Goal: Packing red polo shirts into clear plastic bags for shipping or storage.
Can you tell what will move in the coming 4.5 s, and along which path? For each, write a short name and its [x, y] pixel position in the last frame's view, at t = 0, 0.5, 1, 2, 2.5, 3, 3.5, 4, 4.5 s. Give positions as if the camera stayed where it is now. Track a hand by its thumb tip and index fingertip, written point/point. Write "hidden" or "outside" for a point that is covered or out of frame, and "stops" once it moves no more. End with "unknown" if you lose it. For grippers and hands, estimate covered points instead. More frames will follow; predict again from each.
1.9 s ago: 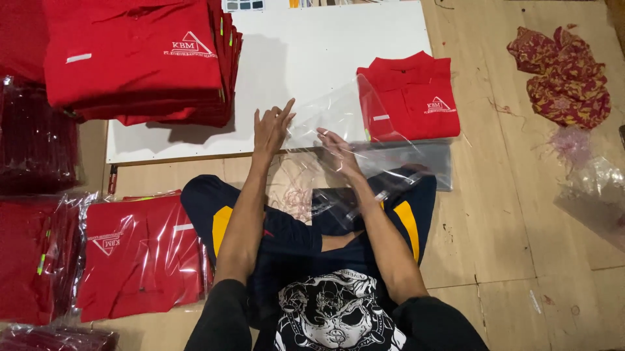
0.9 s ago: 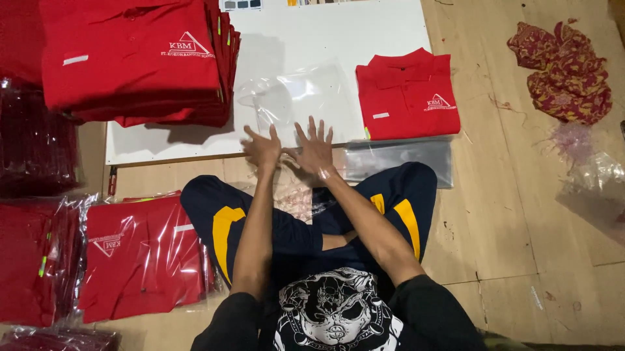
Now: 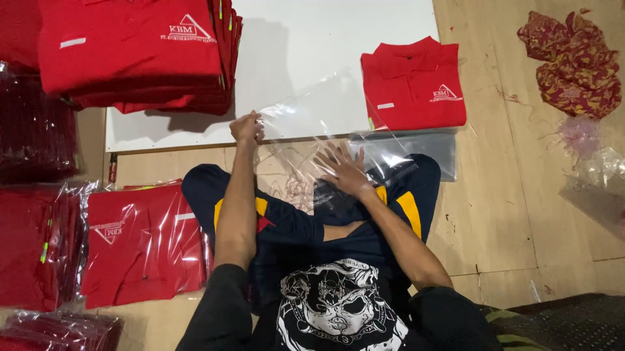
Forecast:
clear plastic bag: [332, 137] [306, 116] [295, 108] [302, 100] [306, 92] [298, 92] stops
folded red polo shirt: [414, 88] [414, 88] [414, 88] [414, 88] [414, 88] [414, 88] [415, 89] [387, 103] [379, 102]
left hand: [255, 112]/[257, 116] [270, 117]/[250, 125] [260, 128]/[246, 119] [287, 156]/[303, 124] [293, 166]/[304, 134] [294, 150]/[299, 123] [351, 139]/[358, 124] [347, 108]/[342, 112] [343, 116]/[334, 106]
right hand: [320, 178]/[315, 154] [302, 137]/[302, 115] [300, 154]/[301, 138] [360, 151]/[357, 152] [400, 125]/[396, 135] [403, 125]/[399, 134] [405, 119]/[403, 129] [362, 123]/[359, 131] [405, 136]/[407, 148]

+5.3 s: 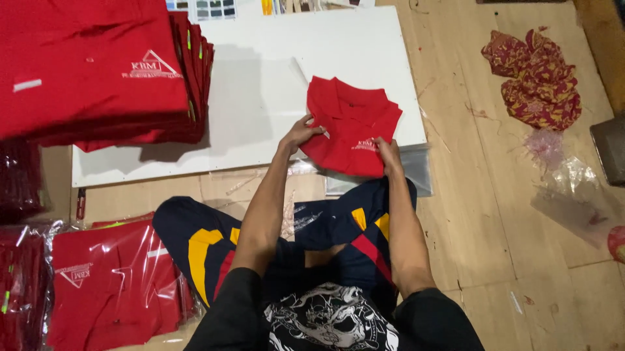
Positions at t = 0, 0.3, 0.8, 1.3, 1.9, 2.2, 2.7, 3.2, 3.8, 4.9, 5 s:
folded red polo shirt: [350, 129] [348, 133] [340, 124] [284, 144] [289, 140] [286, 140] [285, 135] [286, 138] [286, 139] [284, 134] [284, 132]
stack of clear plastic bags: [381, 175] [381, 175] [381, 175] [381, 175] [381, 175] [381, 175] [381, 175] [381, 175] [381, 175] [396, 182] [395, 178]
left hand: [327, 126]/[313, 116] [323, 126]/[311, 112] [308, 125]/[317, 95] [250, 159]/[236, 142] [245, 120]/[233, 119] [239, 114]/[236, 110] [230, 108]/[228, 102] [237, 104]/[234, 102] [248, 113]/[234, 115] [253, 155]/[237, 156] [253, 155]/[238, 156]
right hand: [370, 136]/[381, 138] [374, 142]/[384, 140] [362, 136]/[373, 116] [317, 142]/[326, 125] [324, 116]/[335, 110] [326, 109]/[331, 104] [333, 102]/[335, 97] [324, 100]/[329, 97] [321, 118]/[331, 120] [357, 160]/[358, 159] [357, 159]/[356, 154]

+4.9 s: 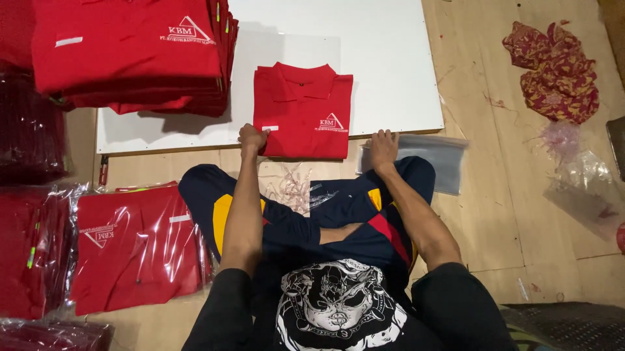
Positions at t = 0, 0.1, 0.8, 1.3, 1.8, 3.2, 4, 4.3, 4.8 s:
folded red polo shirt: [303, 113] [303, 111] [304, 105] [305, 108] [312, 113] [310, 117] [311, 119] [312, 117] [322, 109]
left hand: [272, 131]/[256, 132] [272, 131]/[256, 132] [266, 131]/[261, 129] [266, 126]/[260, 129] [266, 86]/[258, 84] [275, 117]/[266, 111] [284, 117]/[270, 104] [287, 124]/[275, 105] [329, 132]/[313, 108]
right hand: [375, 141]/[375, 140] [375, 139]/[374, 134] [340, 128]/[347, 133] [344, 124]/[352, 131] [350, 93]/[352, 78] [337, 118]/[344, 110] [336, 124]/[358, 97] [341, 126]/[337, 103] [310, 106]/[320, 116]

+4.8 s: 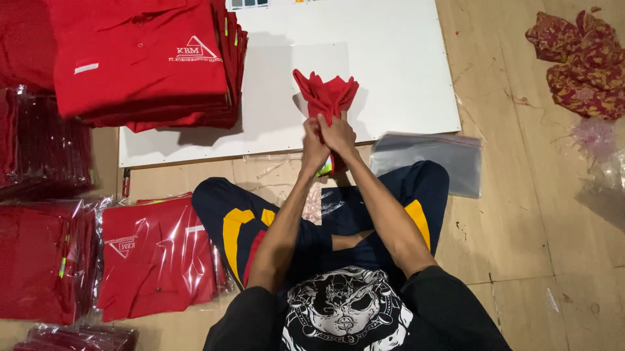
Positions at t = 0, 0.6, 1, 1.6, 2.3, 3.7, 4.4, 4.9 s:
clear plastic bag: [295, 99] [295, 99] [289, 96] [287, 87] [289, 85] [301, 82] [312, 88] [312, 94]
folded red polo shirt: [328, 119] [334, 123] [340, 129] [320, 124] [330, 142] [348, 129] [332, 122] [326, 115]
left hand: [335, 141]/[319, 118] [291, 161]/[299, 141] [286, 133]/[290, 125] [296, 125]/[287, 99] [287, 112]/[290, 107] [314, 104]/[316, 94] [278, 127]/[282, 119] [314, 134]/[325, 132]
right hand: [316, 116]/[327, 125] [333, 128]/[335, 129] [343, 132]/[341, 132] [344, 148]/[334, 139] [354, 152]/[343, 152] [358, 141]/[349, 134] [344, 140]/[338, 121] [324, 127]/[329, 118]

